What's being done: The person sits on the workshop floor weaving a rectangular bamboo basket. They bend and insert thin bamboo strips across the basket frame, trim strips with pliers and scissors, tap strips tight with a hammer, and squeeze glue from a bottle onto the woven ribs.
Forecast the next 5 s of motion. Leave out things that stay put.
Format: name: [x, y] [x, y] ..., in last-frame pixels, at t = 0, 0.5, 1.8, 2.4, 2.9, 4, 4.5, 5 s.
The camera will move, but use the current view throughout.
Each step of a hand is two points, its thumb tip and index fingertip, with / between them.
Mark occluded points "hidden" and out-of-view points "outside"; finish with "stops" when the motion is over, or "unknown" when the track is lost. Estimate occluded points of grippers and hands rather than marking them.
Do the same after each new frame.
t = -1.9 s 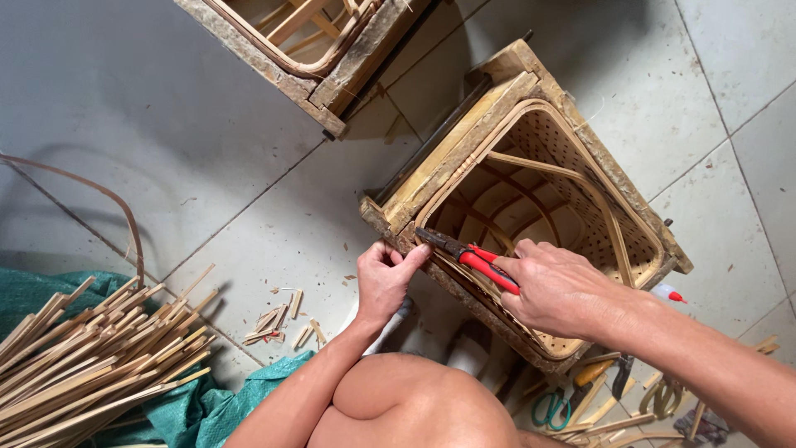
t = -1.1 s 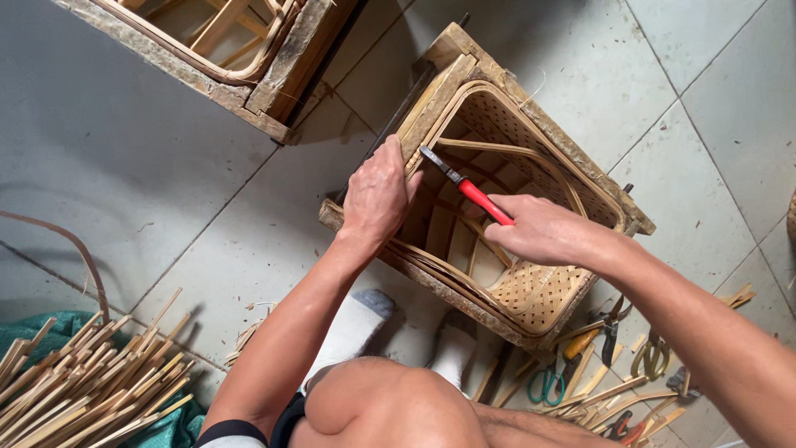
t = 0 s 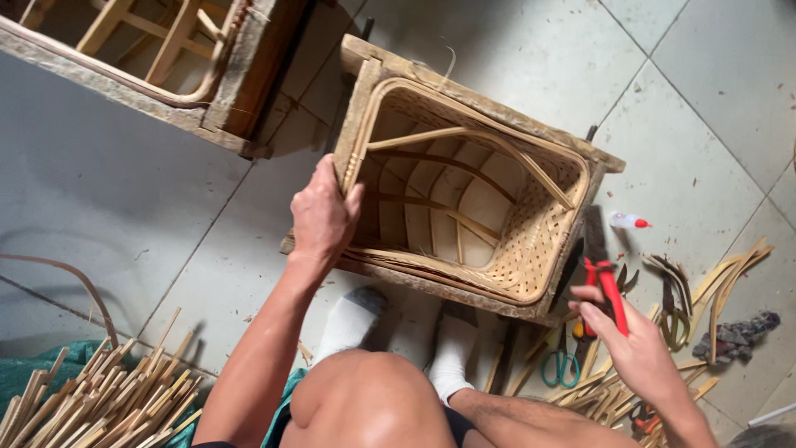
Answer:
red-handled pliers: [599, 268] [592, 314] [436, 118] [618, 354] [552, 382] [528, 399] stops
curved bamboo strip: hidden [727, 306] [727, 306] [727, 306] [727, 306] [727, 306] [709, 292] [693, 284]
left hand: [361, 185]/[334, 156] [455, 150]/[439, 98] [352, 177]/[334, 127] [365, 210]/[345, 163] [402, 304]/[418, 254] [375, 321]/[400, 272] unknown
right hand: [585, 307]/[575, 292] [569, 349]/[542, 341] [434, 144]/[425, 167] [577, 365]/[569, 360] [519, 389]/[521, 399] [630, 306]/[652, 296] [701, 314]/[716, 311] [693, 279]/[695, 285]

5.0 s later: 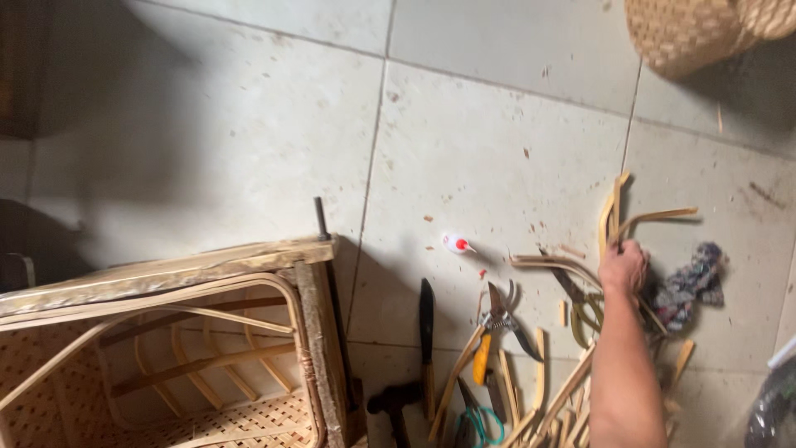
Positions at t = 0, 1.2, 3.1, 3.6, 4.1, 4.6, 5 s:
curved bamboo strip: [611, 236] [69, 364] [182, 327] stops
curved bamboo strip: hidden hidden [525, 413] [525, 413] [515, 420] outside [50, 416]
left hand: [64, 402]/[23, 387] [55, 386]/[6, 370] unknown
right hand: [608, 231]/[617, 235] outside [295, 347]/[289, 309] [539, 309]/[541, 304] [505, 362]/[512, 355] [329, 343]/[316, 306] [14, 416]/outside

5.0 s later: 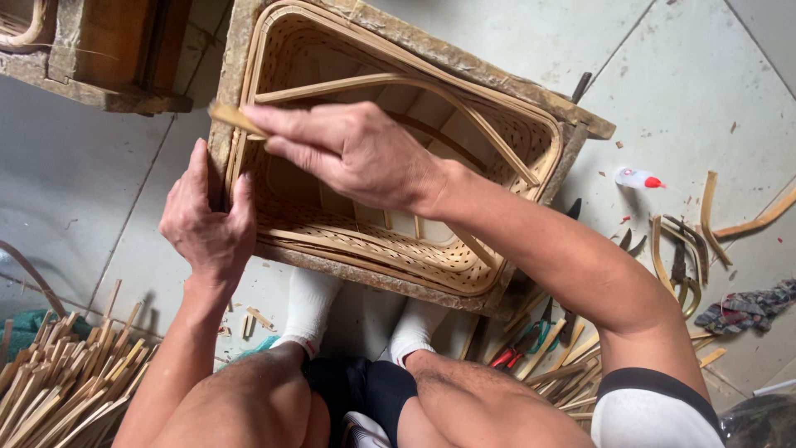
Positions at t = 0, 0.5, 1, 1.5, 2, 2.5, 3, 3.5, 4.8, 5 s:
curved bamboo strip: [373, 168] [375, 169] [360, 165] [374, 169] [376, 176] [377, 184] stops
left hand: [243, 179]/[198, 142] [249, 172]/[203, 134] [247, 171]/[246, 139] [249, 172]/[252, 145] [244, 179]/[184, 125] [363, 89]/[362, 15] [400, 77]/[403, 35] [372, 72]/[405, 28] [402, 83]/[406, 44] [398, 87]/[407, 38]
right hand: [276, 152]/[244, 108] [285, 166]/[259, 138] [286, 169]/[263, 146] [297, 172]/[273, 148] [295, 159]/[290, 107] [458, 115]/[450, 114] [475, 89]/[466, 100] [469, 66]/[462, 84] [469, 107]/[459, 121] [466, 112]/[455, 123]

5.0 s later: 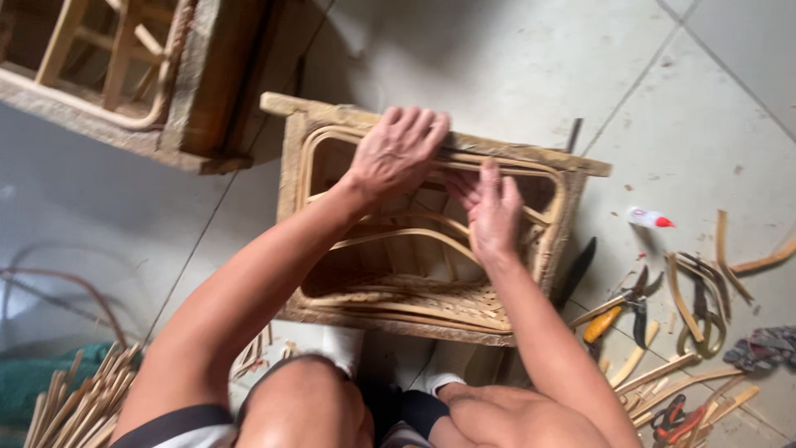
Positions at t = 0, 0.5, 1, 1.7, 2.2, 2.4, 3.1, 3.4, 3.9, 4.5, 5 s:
ball-peen hammer: hidden hidden hidden hidden hidden hidden [401, 153] [365, 131] [359, 133] [670, 216] [577, 222]
left hand: [431, 145]/[440, 107] [380, 137]/[368, 148] [390, 149]/[383, 159] [465, 190]/[426, 140] [446, 179]/[435, 117] [464, 164]/[449, 110] [487, 125]/[474, 109] [426, 112]/[442, 137] [421, 99]/[430, 96] [496, 147]/[500, 123] [501, 173]/[488, 131]
right hand: [492, 167]/[481, 174] [485, 164]/[474, 176] [480, 167]/[466, 174] [653, 231]/[641, 221] [502, 364]/[503, 366] [513, 352]/[514, 356] [421, 172]/[414, 128] [385, 152]/[372, 115] [381, 161]/[368, 122] [660, 228]/[641, 221] [565, 242]/[562, 223]

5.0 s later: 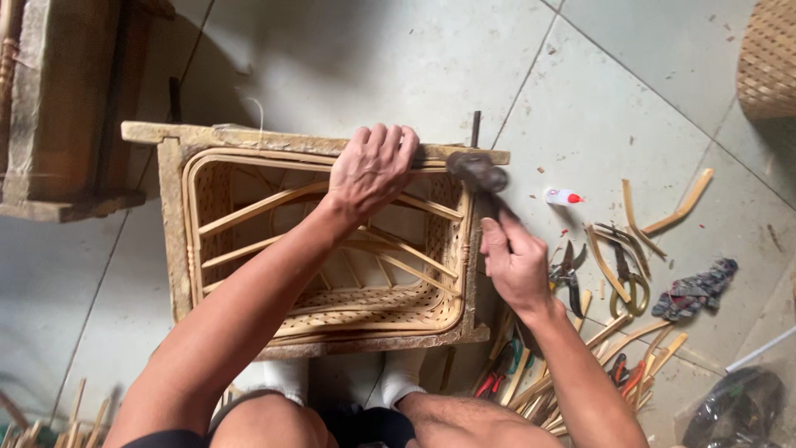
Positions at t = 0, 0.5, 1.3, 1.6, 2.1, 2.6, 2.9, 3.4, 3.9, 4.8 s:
ball-peen hammer: [493, 205] [520, 237] [470, 370] [467, 355] [504, 255] [481, 250] stops
left hand: [421, 169]/[400, 128] [419, 169]/[397, 127] [359, 338]/[376, 305] [362, 338]/[375, 311] [312, 180]/[303, 131] [350, 166]/[322, 119] [346, 171]/[325, 133] [329, 150]/[320, 136] [359, 168]/[323, 133] [379, 170]/[350, 137]
right hand: [486, 226]/[482, 209] [511, 241]/[511, 231] [476, 379]/[478, 350] [484, 363]/[487, 339] [500, 259]/[506, 246] [419, 222]/[398, 219] [375, 150]/[358, 172] [377, 166]/[362, 182] [377, 173]/[379, 127] [514, 231]/[523, 227]

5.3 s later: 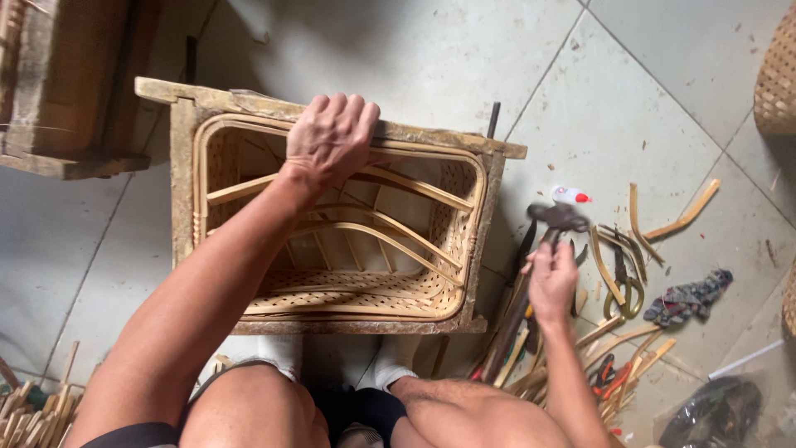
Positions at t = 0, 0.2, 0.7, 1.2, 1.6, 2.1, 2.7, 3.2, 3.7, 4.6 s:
ball-peen hammer: [547, 246] [557, 243] [498, 201] [377, 177] [136, 120] [127, 125] [543, 312] [491, 336] [481, 327] [469, 318]
left hand: [362, 117]/[356, 116] [387, 146]/[355, 119] [370, 113]/[361, 115] [392, 103]/[378, 102] [423, 129]/[390, 120] [401, 112]/[382, 105] [402, 154]/[362, 114] [375, 160]/[336, 124] [336, 156]/[303, 127] [367, 160]/[330, 134]
right hand: [541, 240]/[535, 243] [551, 240]/[543, 241] [504, 205]/[507, 205] [479, 185]/[486, 166] [287, 145]/[264, 93] [300, 141]/[280, 93] [542, 314]/[547, 303] [469, 330]/[480, 316] [454, 314]/[460, 306] [592, 231]/[590, 241]

